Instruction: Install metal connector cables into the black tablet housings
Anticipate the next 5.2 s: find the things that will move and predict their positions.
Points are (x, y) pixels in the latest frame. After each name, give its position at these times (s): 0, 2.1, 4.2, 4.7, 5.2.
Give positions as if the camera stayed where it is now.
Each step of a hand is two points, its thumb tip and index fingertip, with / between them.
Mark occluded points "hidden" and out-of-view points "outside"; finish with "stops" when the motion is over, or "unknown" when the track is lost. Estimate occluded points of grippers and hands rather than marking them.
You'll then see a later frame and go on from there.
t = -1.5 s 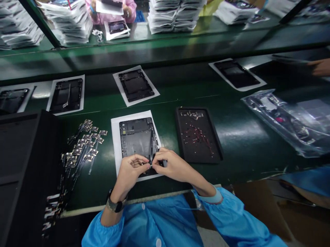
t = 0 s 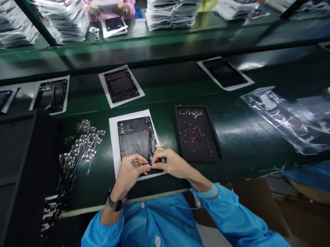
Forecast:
black tablet housing on white sheet: (137, 143) (103, 99) hidden (47, 95) (47, 95)
black tablet housing on white sheet: (225, 73) (131, 95) (140, 150) stops
left hand: (152, 165)/(147, 163) (107, 66)/(106, 66) unknown
right hand: (151, 166)/(152, 168) (152, 102)/(157, 113) (150, 167)/(154, 161) (150, 169)/(157, 170) (153, 166)/(149, 166)

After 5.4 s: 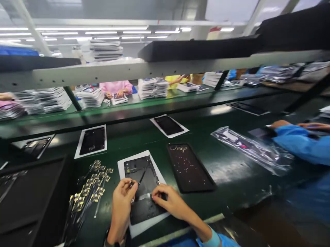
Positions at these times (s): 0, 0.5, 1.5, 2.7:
flex cable with metal connector: (143, 174) (146, 175) (151, 178) (152, 180)
left hand: (137, 180)/(131, 179) (148, 189)/(145, 185) (151, 191)/(150, 191) (153, 194)/(152, 194)

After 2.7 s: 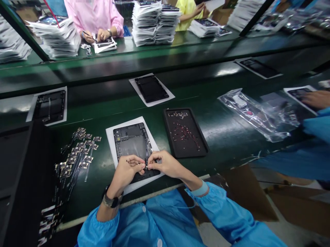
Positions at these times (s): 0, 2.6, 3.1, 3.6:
black tablet housing on white sheet: (134, 150) (103, 98) (84, 99) (84, 99)
black tablet housing on white sheet: (151, 89) (140, 118) (137, 142) (134, 168)
left hand: (147, 164)/(145, 163) (102, 76)/(100, 77) (31, 89)/(36, 91) outside
right hand: (146, 166)/(148, 168) (161, 123)/(158, 130) unknown

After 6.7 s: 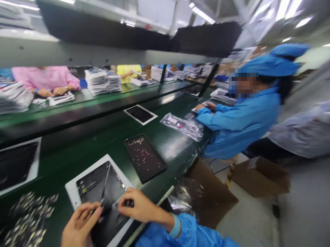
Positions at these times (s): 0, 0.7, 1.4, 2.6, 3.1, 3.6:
black tablet housing on white sheet: (103, 200) (103, 200) (103, 200) (103, 200) (108, 199) (81, 150)
flex cable with metal connector: hidden (118, 191) (120, 194) (115, 194) (113, 198) (113, 198)

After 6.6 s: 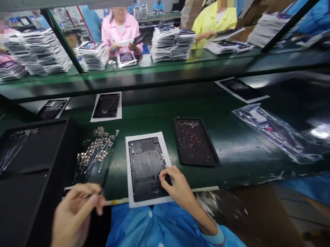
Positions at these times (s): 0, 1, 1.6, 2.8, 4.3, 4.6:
flex cable with metal connector: (106, 177) (159, 164) (159, 163) (158, 167) (164, 171) (164, 171)
left hand: (106, 189)/(103, 188) (161, 177)/(160, 181) (161, 178)/(158, 182) (161, 185)/(159, 180) (163, 186)/(162, 186) (162, 185)/(162, 186)
right hand: (162, 176)/(160, 180) (161, 179)/(160, 182) (162, 180)/(161, 184) (165, 184)/(165, 188) (164, 189)/(165, 190) (165, 188)/(165, 189)

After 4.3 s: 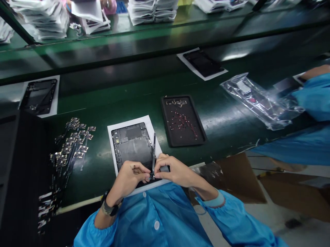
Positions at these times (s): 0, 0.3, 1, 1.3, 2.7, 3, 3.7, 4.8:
black tablet housing on white sheet: (134, 151) (134, 151) (134, 151) (135, 159) (104, 87) stops
black tablet housing on white sheet: (202, 64) (202, 64) (202, 64) (202, 64) hidden hidden hidden (137, 154)
flex cable with metal connector: (154, 155) (154, 155) (152, 157) (108, 88) stops
left hand: (152, 175)/(151, 175) (152, 174)/(151, 174) (139, 169)/(142, 166) (122, 126)/(120, 124) (52, 62)/(52, 64) outside (65, 154)/(70, 150) unknown
right hand: (154, 176)/(155, 178) (155, 175)/(155, 177) (155, 170)/(152, 170) (153, 165)/(147, 164) unknown

